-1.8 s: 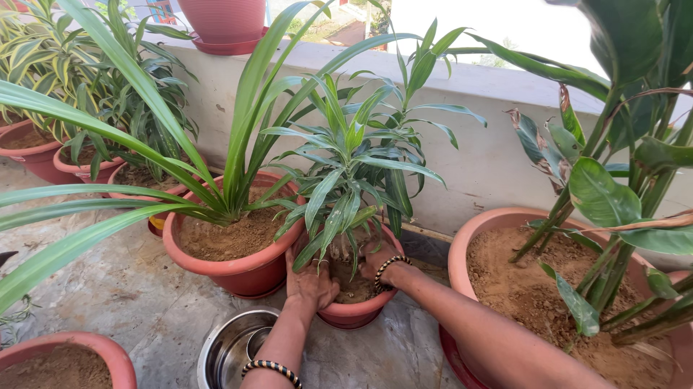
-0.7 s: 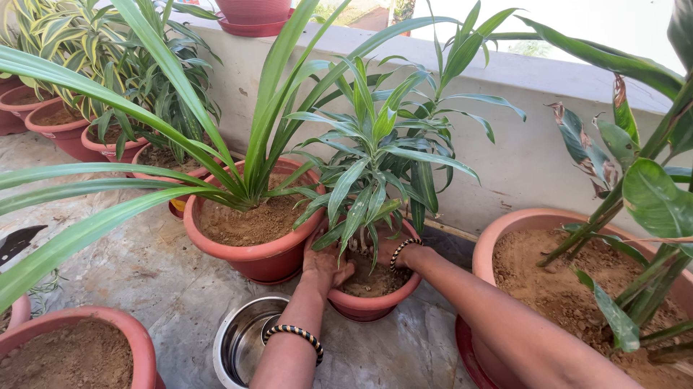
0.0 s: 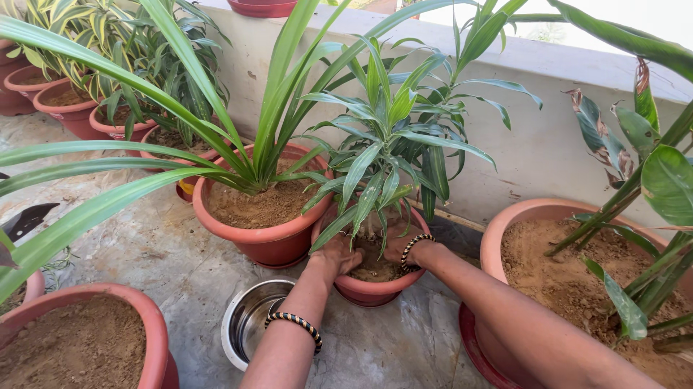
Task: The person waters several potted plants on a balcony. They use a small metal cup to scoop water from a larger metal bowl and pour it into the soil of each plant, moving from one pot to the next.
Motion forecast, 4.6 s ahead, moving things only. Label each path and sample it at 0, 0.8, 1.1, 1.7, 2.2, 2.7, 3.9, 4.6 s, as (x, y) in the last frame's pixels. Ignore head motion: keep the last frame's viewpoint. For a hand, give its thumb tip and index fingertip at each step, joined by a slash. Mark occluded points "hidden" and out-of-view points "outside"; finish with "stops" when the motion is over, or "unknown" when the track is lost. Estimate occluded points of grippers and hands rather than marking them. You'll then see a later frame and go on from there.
left hand: (361, 250)/(350, 226) (358, 253)/(351, 221) (363, 254)/(351, 217) (361, 260)/(345, 249) (366, 264)/(349, 263) (363, 259)/(348, 252) (358, 270)/(343, 276) (358, 266)/(345, 266)
right hand: (388, 248)/(378, 237) (374, 249)/(366, 224) (386, 257)/(380, 232) (382, 251)/(384, 242) (379, 256)/(387, 241) (386, 251)/(386, 238) (374, 275)/(386, 265) (377, 270)/(383, 265)

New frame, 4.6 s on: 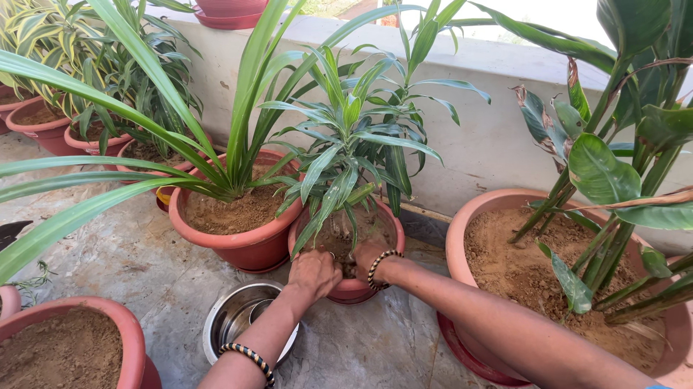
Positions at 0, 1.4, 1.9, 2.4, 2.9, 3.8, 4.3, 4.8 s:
small steel cup: (261, 312) hidden hidden hidden hidden (261, 319) (306, 306) (363, 240)
left hand: (337, 264)/(326, 265) (318, 260)/(316, 222) (319, 262)/(316, 227) (328, 271)/(326, 250) (287, 317)/(298, 278) (259, 335)/(253, 329) (294, 316)/(290, 311) (320, 230)/(319, 213)
right hand: (357, 267)/(363, 262) (339, 265)/(315, 248) (348, 267)/(318, 257) (384, 266)/(363, 265) (318, 314)/(305, 307) (291, 319)/(277, 302) (308, 330)/(323, 271) (355, 251)/(374, 206)

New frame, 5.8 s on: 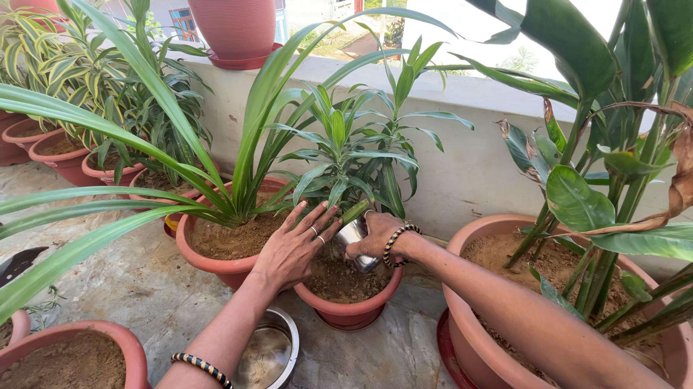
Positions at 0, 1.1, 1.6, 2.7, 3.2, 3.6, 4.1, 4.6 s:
large steel bowl: (261, 350) (261, 350) (261, 350) (261, 350) (250, 353) (253, 364) (294, 347) (428, 295)
small steel cup: (358, 244) (357, 245) (298, 296) (264, 351) (266, 354) (274, 355) hidden hidden
left hand: (314, 263)/(338, 219) (304, 262)/(334, 222) (272, 299)/(284, 270) (246, 363)/(230, 326) (229, 366)/(205, 353) (225, 368)/(208, 362) (249, 323)/(242, 321) (348, 265)/(344, 269)
right hand: (349, 256)/(367, 234) (351, 257)/(374, 225) (296, 317)/(304, 262) (273, 371)/(266, 326) (274, 370)/(267, 323) (282, 357)/(270, 315) (357, 294)/(356, 263) (499, 253)/(481, 230)

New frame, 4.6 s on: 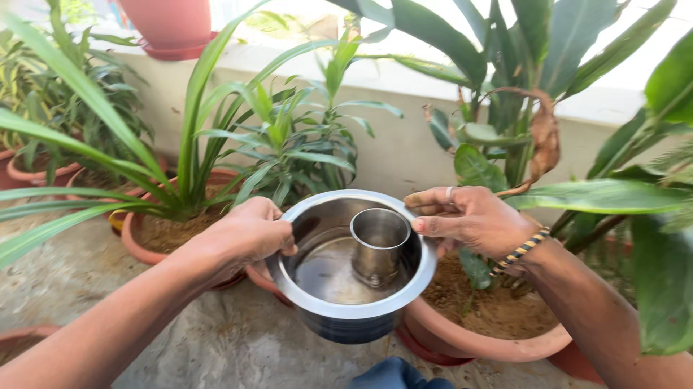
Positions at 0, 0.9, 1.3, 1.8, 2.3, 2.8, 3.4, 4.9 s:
large steel bowl: (350, 265) (558, 263) (687, 305) outside outside outside outside outside
left hand: (288, 248)/(286, 252) (474, 208)/(451, 211) (573, 220)/(560, 225) outside outside outside outside outside
right hand: (419, 226)/(409, 208) (651, 235)/(620, 205) outside outside outside outside outside outside

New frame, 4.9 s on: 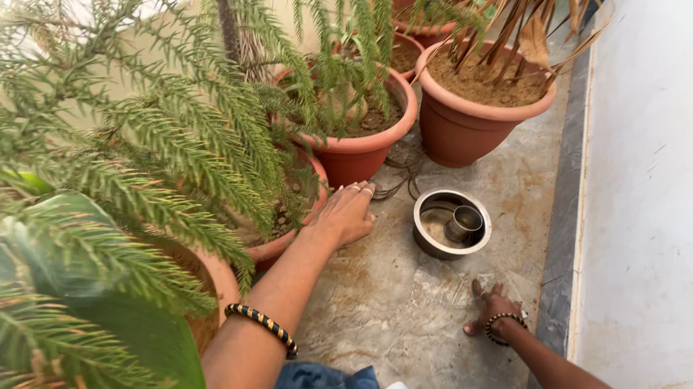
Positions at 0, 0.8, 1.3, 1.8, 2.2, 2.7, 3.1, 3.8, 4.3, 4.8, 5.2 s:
left hand: (369, 215)/(368, 183) (362, 210)/(370, 181) (343, 218)/(365, 200) (204, 289)/(208, 276) (164, 335)/(172, 310) (161, 338)/(172, 289) (187, 330)/(187, 283) (137, 349)/(137, 331) (136, 352)/(135, 339) (129, 349)/(128, 337) (133, 340)/(131, 332)
right hand: (468, 334)/(477, 278) (473, 322)/(476, 268) (446, 307)/(451, 265) (251, 295)/(250, 278) (227, 303)/(231, 291) (234, 296)/(235, 286) (233, 291)/(234, 282) (143, 368)/(124, 370) (177, 342)/(168, 313) (190, 322)/(182, 311) (167, 322)/(158, 294)

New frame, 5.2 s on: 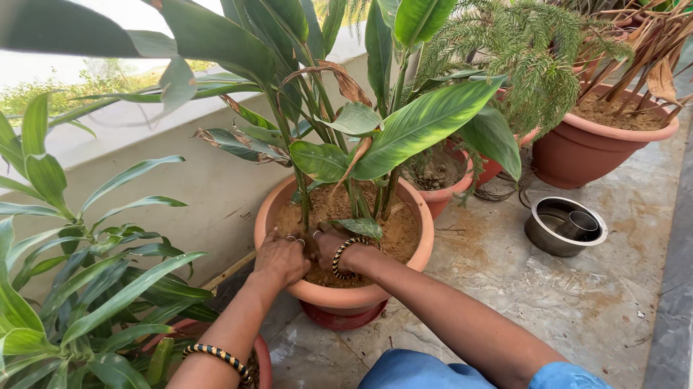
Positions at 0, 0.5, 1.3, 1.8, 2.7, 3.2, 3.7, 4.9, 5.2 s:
left hand: (303, 259)/(296, 255) (303, 260)/(295, 263) (302, 257)/(302, 251) (305, 254)/(302, 254) (303, 253)/(303, 240) (303, 255)/(299, 248) (303, 256)/(297, 248) (297, 258)/(297, 246) (298, 256)/(297, 229)
right hand: (318, 257)/(312, 234) (336, 279)/(328, 272) (327, 270)/(320, 261) (338, 273)/(350, 256) (327, 265)/(341, 226) (331, 257)/(328, 229) (339, 257)/(325, 230) (331, 255)/(312, 242) (340, 270)/(308, 265)

